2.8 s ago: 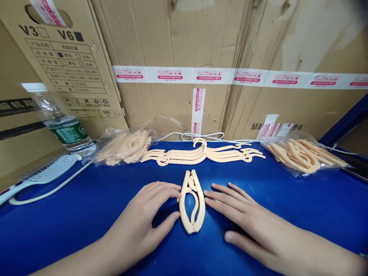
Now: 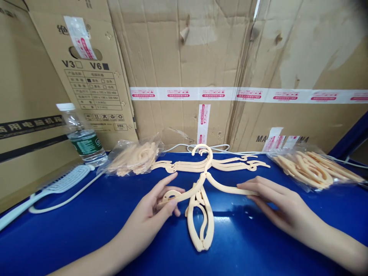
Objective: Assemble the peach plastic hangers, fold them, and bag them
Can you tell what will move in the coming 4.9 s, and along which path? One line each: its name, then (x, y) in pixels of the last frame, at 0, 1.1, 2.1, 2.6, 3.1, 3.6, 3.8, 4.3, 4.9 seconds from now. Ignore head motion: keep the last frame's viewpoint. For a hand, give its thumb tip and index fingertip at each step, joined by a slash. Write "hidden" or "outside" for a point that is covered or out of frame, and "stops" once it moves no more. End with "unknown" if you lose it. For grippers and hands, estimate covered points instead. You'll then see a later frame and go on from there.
peach folding plastic hanger: (204, 178) (205, 176) (207, 239) (215, 232) (215, 225) (219, 227) (221, 225) (225, 213) (224, 212)
left hand: (179, 199)/(180, 177) (178, 192)/(177, 185) (197, 217)/(189, 213) (200, 235)/(203, 224) (200, 238)/(207, 213) (204, 260)/(211, 207) (200, 256)/(206, 204) outside/(224, 248) (199, 273)/(211, 245)
right hand: (253, 196)/(238, 189) (255, 186)/(248, 171) outside/(218, 238) outside/(223, 227) outside/(224, 220) (254, 274)/(225, 225) (250, 254)/(225, 219) (240, 244)/(218, 204) outside/(210, 229)

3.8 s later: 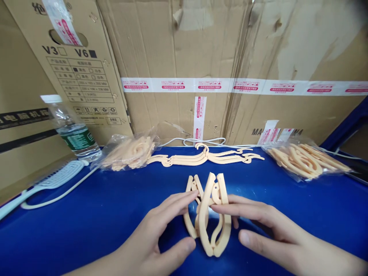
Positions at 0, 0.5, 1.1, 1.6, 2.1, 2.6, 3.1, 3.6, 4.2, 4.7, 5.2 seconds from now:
peach folding plastic hanger: (194, 205) (193, 204) (192, 204) (187, 196) stops
peach folding plastic hanger: (214, 215) (219, 203) (218, 202) (211, 195) stops
peach folding plastic hanger: (206, 158) (206, 158) (206, 158) (206, 158) (206, 158) (206, 158) (206, 158) (206, 158) (206, 158) (208, 158) (212, 163)
left hand: (194, 243)/(200, 196) (200, 267)/(216, 235) (193, 259)/(205, 233) (187, 251)/(202, 221) (186, 252)/(203, 221) (185, 250)/(205, 220) (185, 248)/(204, 219) (183, 244)/(203, 218) (178, 214)/(189, 199) (176, 203)/(182, 197) (173, 205)/(182, 200)
right hand: (241, 240)/(219, 209) (232, 231)/(213, 195) (232, 263)/(204, 219) (234, 258)/(206, 211) (235, 260)/(207, 212) (234, 258)/(206, 210) (234, 255)/(207, 209) (235, 239)/(210, 205) (245, 174)/(235, 159) (239, 179)/(233, 164) (242, 174)/(235, 169)

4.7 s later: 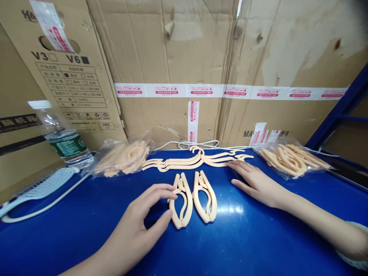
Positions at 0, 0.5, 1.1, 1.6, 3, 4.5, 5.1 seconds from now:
peach folding plastic hanger: (202, 161) (206, 166) (214, 150) (199, 166) (199, 172) (201, 211) (201, 210)
left hand: (170, 207)/(177, 201) (167, 209)/(176, 204) (167, 197)/(170, 185) (170, 202)/(169, 175) (172, 196)/(171, 186) (181, 230)/(190, 212) (187, 233)/(196, 203)
right hand: (232, 181)/(226, 166) (234, 176)/(228, 171) (242, 167)/(242, 166) (238, 184)/(232, 181) (240, 179)/(235, 165) (233, 252)/(208, 212) (237, 263)/(208, 217)

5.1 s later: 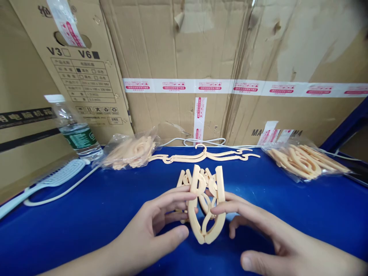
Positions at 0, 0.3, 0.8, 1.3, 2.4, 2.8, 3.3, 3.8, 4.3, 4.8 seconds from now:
peach folding plastic hanger: (209, 192) (209, 192) (209, 192) (209, 192) (209, 192) (210, 192) (203, 187) stops
peach folding plastic hanger: (207, 205) (208, 207) (208, 208) (210, 211) (232, 191) (232, 190) (225, 187) (222, 188) stops
left hand: (192, 228)/(201, 198) (190, 239)/(200, 202) (192, 234)/(203, 200) (190, 246)/(203, 205) (197, 265)/(213, 224) (192, 263)/(215, 230) outside/(206, 217) (192, 275)/(207, 220) (193, 270)/(203, 210) (186, 245)/(204, 206)
right hand: (242, 261)/(214, 213) (242, 262)/(219, 229) (242, 257)/(220, 231) (242, 268)/(214, 225) (233, 219)/(224, 182) (233, 268)/(213, 204) (232, 250)/(212, 200) (234, 248)/(213, 200) (233, 246)/(213, 199) (235, 210)/(220, 181)

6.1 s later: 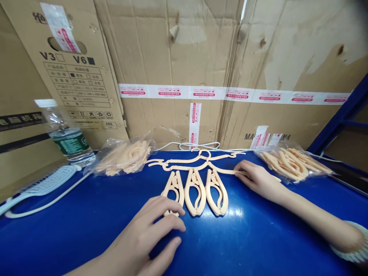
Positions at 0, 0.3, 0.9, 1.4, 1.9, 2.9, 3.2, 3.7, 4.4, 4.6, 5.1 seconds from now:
peach folding plastic hanger: (208, 164) (218, 146) (199, 168) (199, 170) (200, 170) (204, 206) (199, 223) (196, 234) (201, 214) (202, 212) (207, 218)
left hand: (172, 232)/(185, 235) (172, 225)/(183, 205) (171, 199)/(165, 174) (168, 194)/(170, 185) (169, 194)/(170, 185) (170, 194)/(167, 187) (181, 207)/(177, 196) (186, 210)/(181, 204) (184, 228)/(189, 210) (184, 232)/(190, 208) (190, 247)/(201, 210)
right hand: (237, 172)/(235, 176) (244, 166)/(246, 168) (240, 188)/(233, 184) (246, 182)/(238, 175) (256, 175)/(245, 172) (237, 185)/(230, 174) (229, 193)/(235, 187) (231, 267)/(206, 233) (230, 249)/(206, 209) (230, 248)/(208, 210) (230, 256)/(204, 210)

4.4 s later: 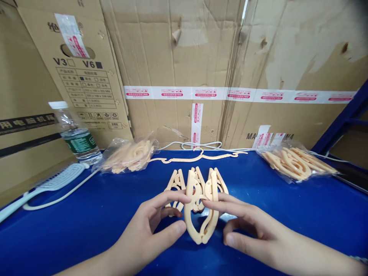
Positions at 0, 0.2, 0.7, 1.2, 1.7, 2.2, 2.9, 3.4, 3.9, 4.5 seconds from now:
peach folding plastic hanger: (201, 207) (202, 205) (207, 210) (206, 208) (205, 211) (234, 177) (238, 186) stops
left hand: (185, 220)/(190, 204) (186, 224)/(192, 203) (191, 237)/(201, 204) (188, 235)/(197, 198) (188, 244)/(200, 202) (179, 237)/(190, 202) (179, 232)/(199, 211) (186, 245)/(199, 210) (185, 242)/(198, 210) (185, 253)/(199, 209)
right hand: (229, 242)/(206, 205) (230, 241)/(209, 205) (229, 248)/(205, 205) (233, 255)/(206, 209) (234, 260)/(207, 209) (238, 185)/(226, 168) (240, 205)/(231, 180) (240, 207)/(229, 182) (239, 205)/(228, 182) (240, 221)/(224, 180)

